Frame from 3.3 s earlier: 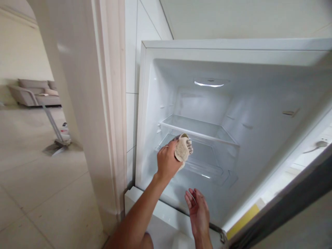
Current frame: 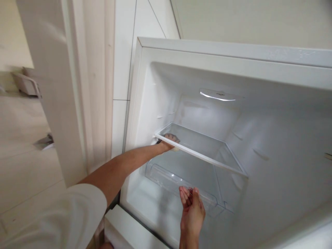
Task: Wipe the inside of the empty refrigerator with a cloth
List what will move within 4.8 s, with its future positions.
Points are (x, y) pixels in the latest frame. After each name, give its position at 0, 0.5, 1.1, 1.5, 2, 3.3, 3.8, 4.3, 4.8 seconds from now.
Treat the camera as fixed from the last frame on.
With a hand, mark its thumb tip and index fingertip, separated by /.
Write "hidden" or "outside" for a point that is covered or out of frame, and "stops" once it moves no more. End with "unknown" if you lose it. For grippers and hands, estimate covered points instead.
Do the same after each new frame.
grey-purple and cream cloth: (169, 142) (166, 138) (168, 132) (166, 134) (162, 149) (164, 213) (166, 226) outside (221, 197)
left hand: (175, 143)/(178, 142) (172, 143)/(173, 142) (177, 135)/(178, 134) (175, 138)/(175, 138) (169, 151)/(171, 150) (157, 200)/(148, 185) outside/(165, 213) outside/(176, 244) (149, 244)/(156, 231)
right hand: (194, 187)/(190, 190) (194, 187)/(190, 190) (196, 188)/(189, 191) (195, 188)/(190, 190) (195, 186)/(190, 189) outside outside/(176, 248) outside/(195, 230) (225, 204)/(218, 192)

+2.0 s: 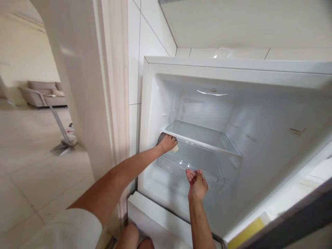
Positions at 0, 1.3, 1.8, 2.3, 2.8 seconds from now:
grey-purple and cream cloth: (168, 142) (176, 184) (178, 188) (193, 200) (217, 169)
clear plastic fridge drawer: (189, 166) (168, 185) stops
left hand: (174, 143)/(175, 143) (169, 177)/(161, 169) (183, 200)/(177, 183) (174, 241)/(187, 196) (167, 210)/(171, 202)
right hand: (198, 168)/(195, 171) (195, 227)/(188, 218) (178, 221)/(187, 197) (187, 207)/(199, 190) (220, 173)/(214, 165)

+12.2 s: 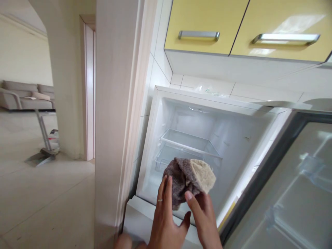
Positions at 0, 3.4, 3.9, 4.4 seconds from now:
grey-purple and cream cloth: (188, 178) (210, 148) (177, 145) (164, 153)
left hand: (183, 209)/(168, 180) (207, 149)/(210, 147) (168, 145)/(175, 136) (161, 149)/(157, 145)

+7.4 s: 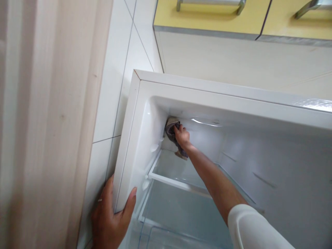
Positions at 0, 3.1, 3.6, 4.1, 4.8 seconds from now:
grey-purple and cream cloth: (173, 133) (220, 157) (237, 184) (260, 248) outside
left hand: (134, 189)/(113, 174) (133, 187)/(113, 173) (135, 185)/(120, 171) (133, 194)/(122, 178) unknown
right hand: (177, 131)/(174, 127) (219, 147)/(220, 148) (219, 159)/(227, 166) (247, 208)/(249, 214) unknown

